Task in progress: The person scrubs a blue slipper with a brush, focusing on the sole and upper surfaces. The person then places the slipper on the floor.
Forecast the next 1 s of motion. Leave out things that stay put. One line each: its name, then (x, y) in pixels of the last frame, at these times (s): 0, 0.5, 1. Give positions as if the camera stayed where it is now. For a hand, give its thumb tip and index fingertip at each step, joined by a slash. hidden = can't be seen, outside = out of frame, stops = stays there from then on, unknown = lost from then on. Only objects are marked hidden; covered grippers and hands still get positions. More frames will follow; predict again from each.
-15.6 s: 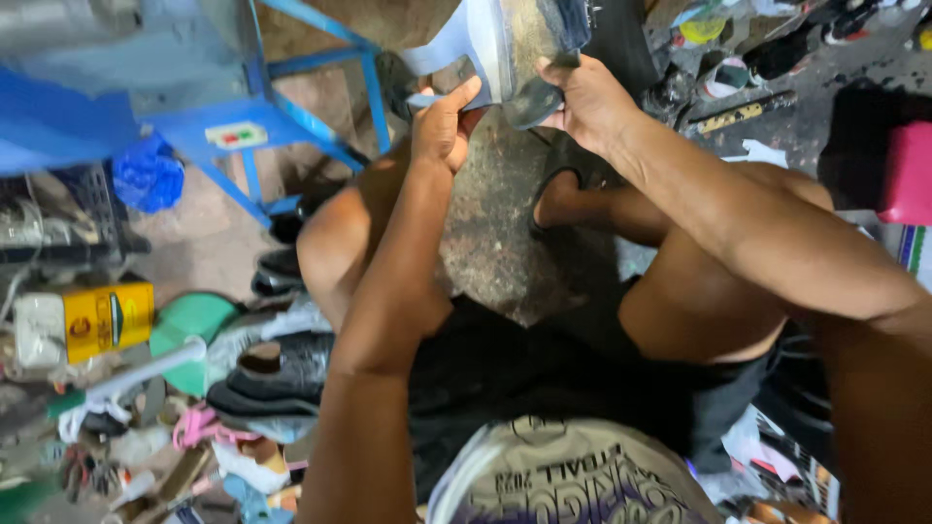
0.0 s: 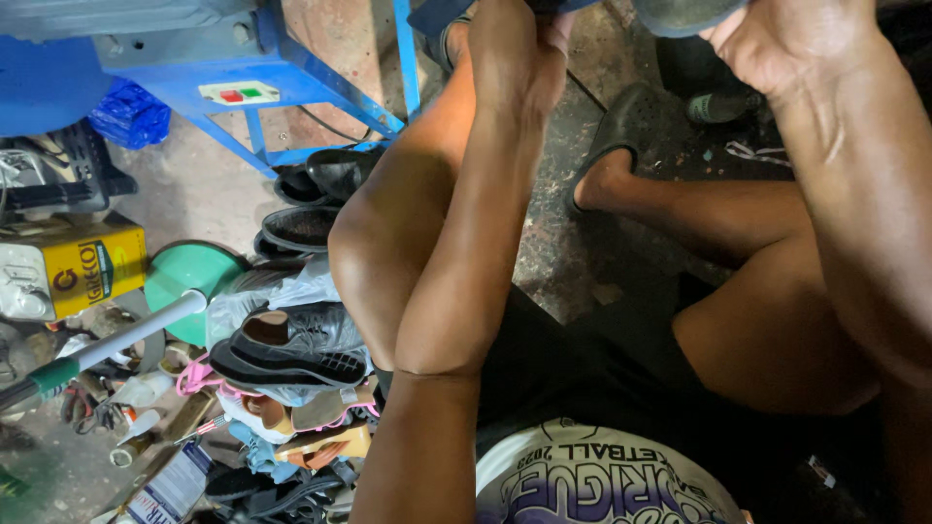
left hand: outside outside/(519, 10) (503, 1)/(519, 18)

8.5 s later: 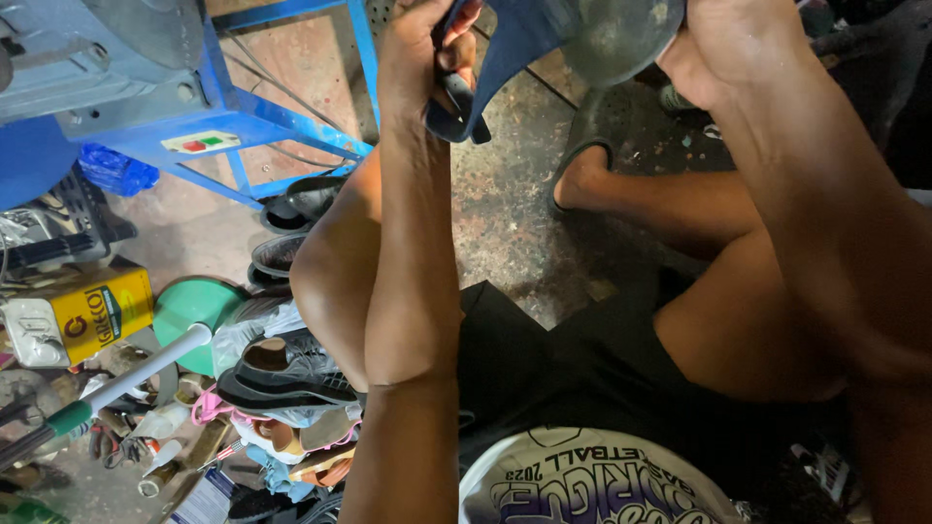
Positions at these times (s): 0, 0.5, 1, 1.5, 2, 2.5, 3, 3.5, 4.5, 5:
blue slipper with straps: (585, 26) (590, 53) (595, 60) (595, 67) (595, 58) (605, 57) (594, 27) (616, 30) (612, 36) (604, 36)
left hand: outside/(465, 10) (477, 32)/outside (472, 37)/outside (482, 46)/outside (484, 54)/outside (499, 60)/outside outside (457, 6)/outside (452, 9)/(459, 8) (434, 7)/outside

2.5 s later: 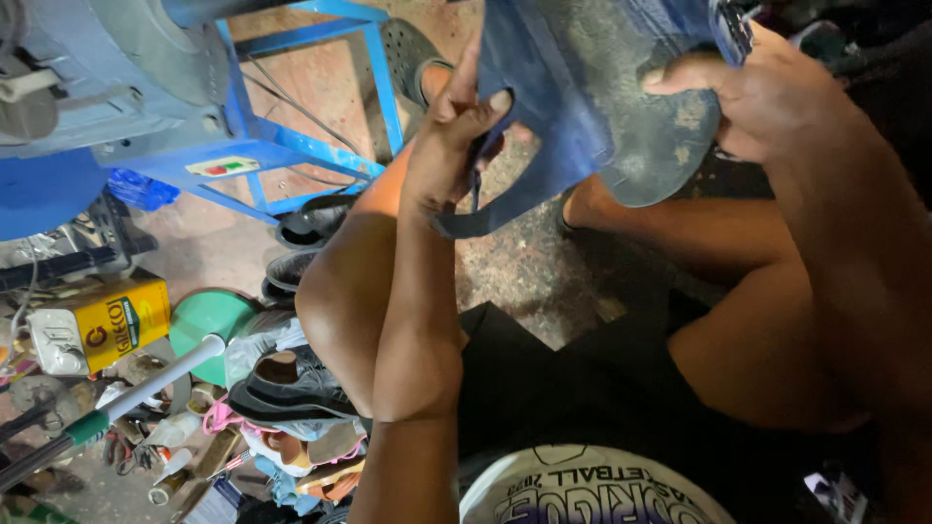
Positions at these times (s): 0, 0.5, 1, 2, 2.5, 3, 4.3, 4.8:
blue slipper with straps: (612, 90) (601, 62) (622, 65) (618, 71) (610, 70) (626, 65) (613, 69) (612, 72)
left hand: (509, 94)/(489, 16) (466, 29)/(472, 19) (470, 43)/(483, 29) (465, 46)/(471, 45) (448, 42)/(465, 33) (480, 32)/(474, 42) (488, 36)/(493, 51) (491, 46)/(490, 49)
right hand: (652, 78)/(651, 30) (674, 3)/(648, 9) outside/(651, 8) (664, 6)/(639, 16) unknown

